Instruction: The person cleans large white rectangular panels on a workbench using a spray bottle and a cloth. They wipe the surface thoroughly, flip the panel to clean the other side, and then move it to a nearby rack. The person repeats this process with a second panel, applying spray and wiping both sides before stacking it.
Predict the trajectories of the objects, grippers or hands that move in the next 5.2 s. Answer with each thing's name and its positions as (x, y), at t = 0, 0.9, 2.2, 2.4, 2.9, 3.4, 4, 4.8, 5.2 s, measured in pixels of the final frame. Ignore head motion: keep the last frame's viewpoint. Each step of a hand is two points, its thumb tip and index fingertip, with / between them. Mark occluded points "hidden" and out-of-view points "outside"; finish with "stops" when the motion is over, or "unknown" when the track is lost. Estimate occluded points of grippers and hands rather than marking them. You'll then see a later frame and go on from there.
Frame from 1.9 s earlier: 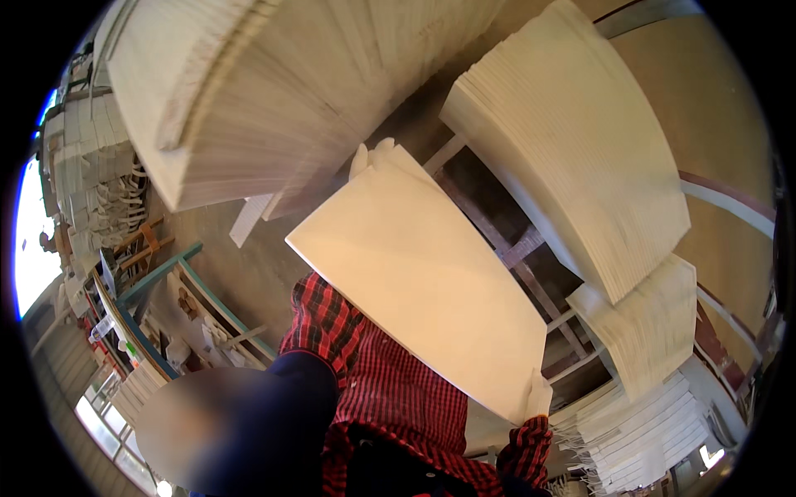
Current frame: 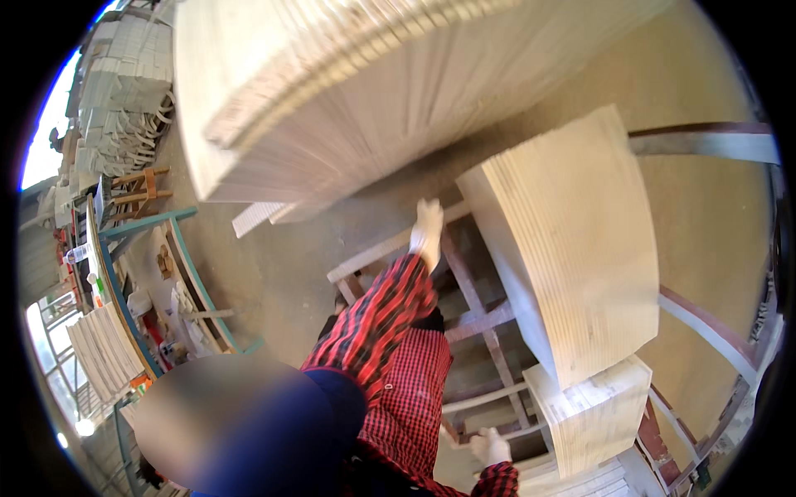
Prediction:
left hand: (422, 203)/(439, 205) (195, 350)/(204, 343) (107, 120)/(115, 119) (113, 65)/(121, 63) outside unknown
right hand: (493, 429)/(480, 431) (283, 280)/(299, 279) (182, 104)/(191, 109) (180, 104)/(181, 111) unknown

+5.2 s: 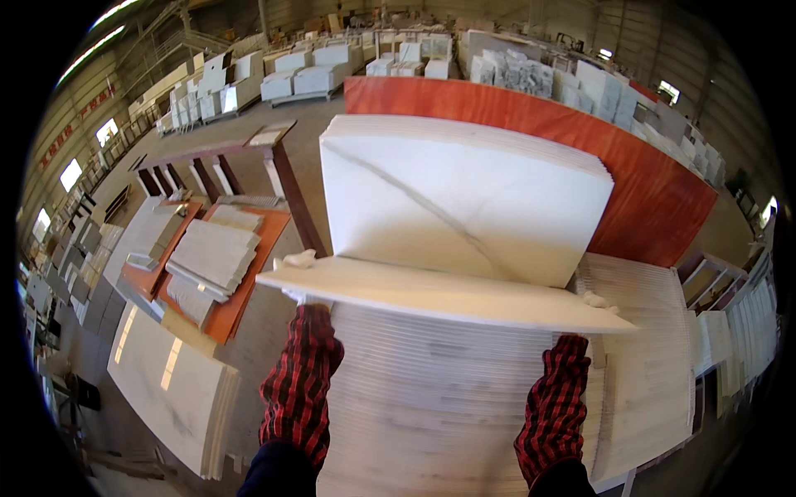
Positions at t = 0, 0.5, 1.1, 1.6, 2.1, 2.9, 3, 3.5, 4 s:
white marble panel with a broad grey band: (445, 296) (475, 494) outside outside hidden hidden hidden hidden hidden
left hand: (274, 262)/(303, 263) (236, 404)/(274, 419) outside unknown
right hand: (606, 327)/(602, 320) outside unknown

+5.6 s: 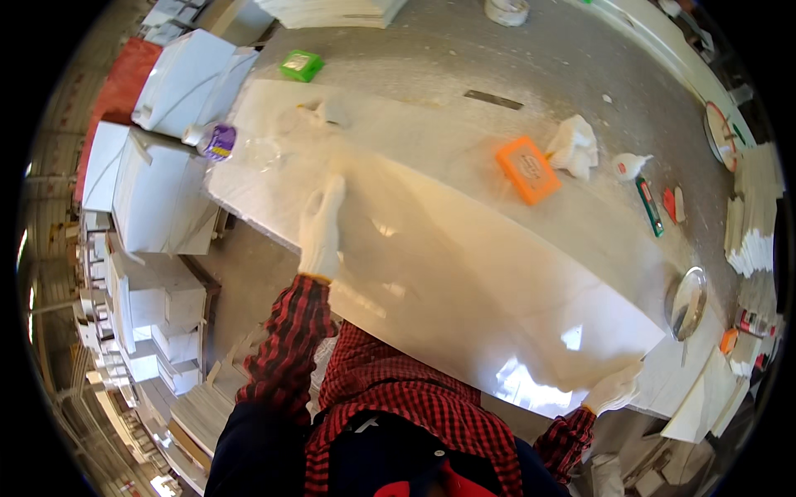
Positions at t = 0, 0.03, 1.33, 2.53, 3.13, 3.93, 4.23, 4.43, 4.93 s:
white marble panel with a broad grey band: (479, 283) (477, 283) (518, 234) (456, 286) (463, 286) (469, 292) (467, 296) (471, 302) (480, 287)
crumpled white cloth: (573, 145) (573, 145) (573, 145) (630, 278) (409, 192) (620, 333) (628, 313) (520, 288) (571, 416)
left hand: (331, 185)/(338, 190) (334, 183)/(342, 191) (286, 264)/(286, 241) (309, 278)/(305, 257) (314, 273)/(309, 253) (281, 297)/(306, 282) (296, 301)/(329, 283) (304, 306)/(341, 291) (301, 307)/(344, 293)
right hand: (634, 364)/(630, 363) (635, 361)/(630, 360) (606, 385)/(616, 380) (639, 270)/(645, 266) (398, 190)/(407, 164) (620, 319)/(636, 306) (632, 304)/(647, 293) (497, 298)/(512, 281) (574, 419)/(586, 411)

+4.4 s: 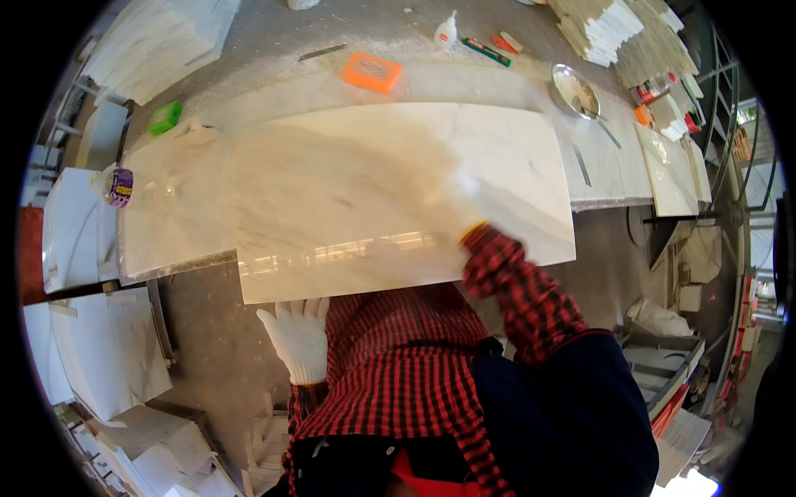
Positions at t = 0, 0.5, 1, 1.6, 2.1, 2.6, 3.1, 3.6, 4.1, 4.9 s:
white marble panel with a broad grey band: (400, 199) (403, 196) (396, 196) (393, 186) (367, 195) (360, 203) (350, 193) (391, 194) (402, 200) (403, 180)
crumpled white cloth: (438, 180) (569, 238) (264, 294) (561, 250) (253, 315) (305, 187) (307, 43) (325, 44) stops
left hand: (258, 309)/(286, 280) (255, 308)/(288, 276) (250, 332)/(276, 297) (255, 330)/(280, 298) (244, 334)/(264, 304) (235, 333)/(261, 299) (239, 330)/(262, 307) (228, 283)/(264, 266) (219, 271)/(251, 261) (227, 229)/(222, 237)
right hand: (425, 200)/(427, 179) (574, 233)/(577, 221) (257, 321)/(252, 306) (558, 239)/(568, 220) (262, 332)/(252, 323) (289, 213)/(280, 198) (280, 45)/(292, 36) (239, 208)/(236, 169) (369, 267)/(372, 229) (556, 198)/(550, 210)

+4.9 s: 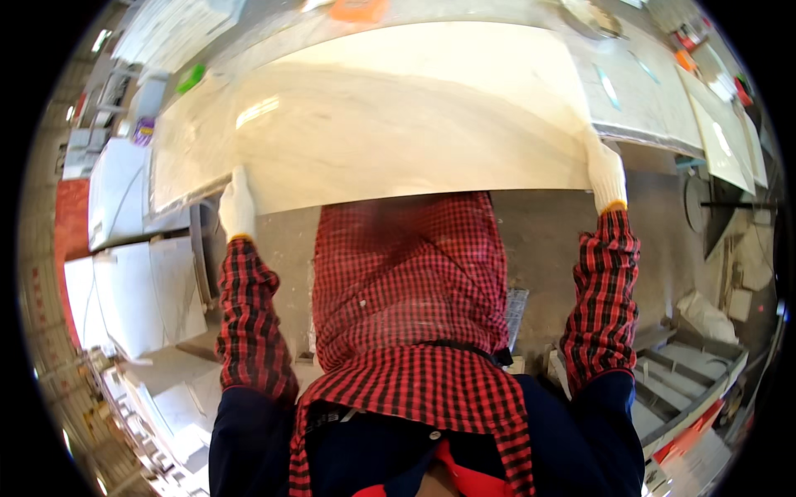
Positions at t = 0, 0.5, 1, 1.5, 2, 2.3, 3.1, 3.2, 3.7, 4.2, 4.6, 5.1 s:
white marble panel with a broad grey band: (413, 114) (413, 115) (417, 111) (410, 103) (424, 108) (426, 116) (422, 143) (423, 142) (405, 142) (416, 136) (415, 138) (400, 136)
left hand: (238, 171)/(238, 183) (250, 184)/(264, 184) (262, 183)/(271, 181) (256, 192)/(266, 184) (248, 205)/(255, 194) (251, 209)/(259, 201) (246, 218)/(256, 208) (246, 216)/(257, 206) (250, 217)/(266, 207) (256, 213)/(273, 205) (253, 217)/(271, 211) (259, 220)/(279, 216)
right hand: (587, 129)/(584, 148) (610, 140)/(599, 143) (576, 167)/(566, 163) (523, 168)/(524, 165) (523, 180)/(512, 177) (595, 187)/(580, 184) (593, 184)/(604, 188) (587, 170)/(611, 171) (514, 53)/(567, 33) (315, 93)/(330, 33) (266, 120)/(265, 65) (243, 169)/(239, 142)

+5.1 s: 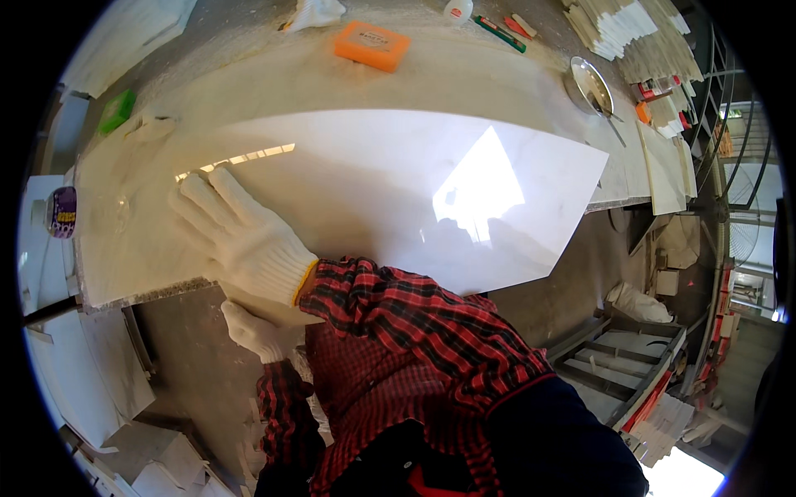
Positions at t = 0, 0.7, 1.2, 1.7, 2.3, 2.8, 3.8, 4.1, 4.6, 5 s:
white marble panel with a broad grey band: (388, 205) (390, 206) (399, 199) (424, 203) (398, 183) (421, 201) (434, 216) (432, 220) (417, 225) (411, 222)
left hand: (225, 304)/(243, 293) (191, 318)/(185, 293) (198, 180)/(174, 172) (192, 178)/(179, 164) (189, 179)/(178, 164) (196, 173)/(167, 163) (193, 318)/(211, 287) (194, 321)/(218, 291) (206, 329)/(232, 296) (232, 321)/(240, 302)
right hand: (220, 268)/(206, 227) (270, 319)/(249, 306) (340, 278)/(338, 232) (545, 235)/(561, 227) (529, 278)/(502, 268) (548, 266)/(531, 250) (559, 281)/(555, 259) (568, 282)/(558, 258) (570, 280)/(556, 259) (568, 284)/(557, 265)

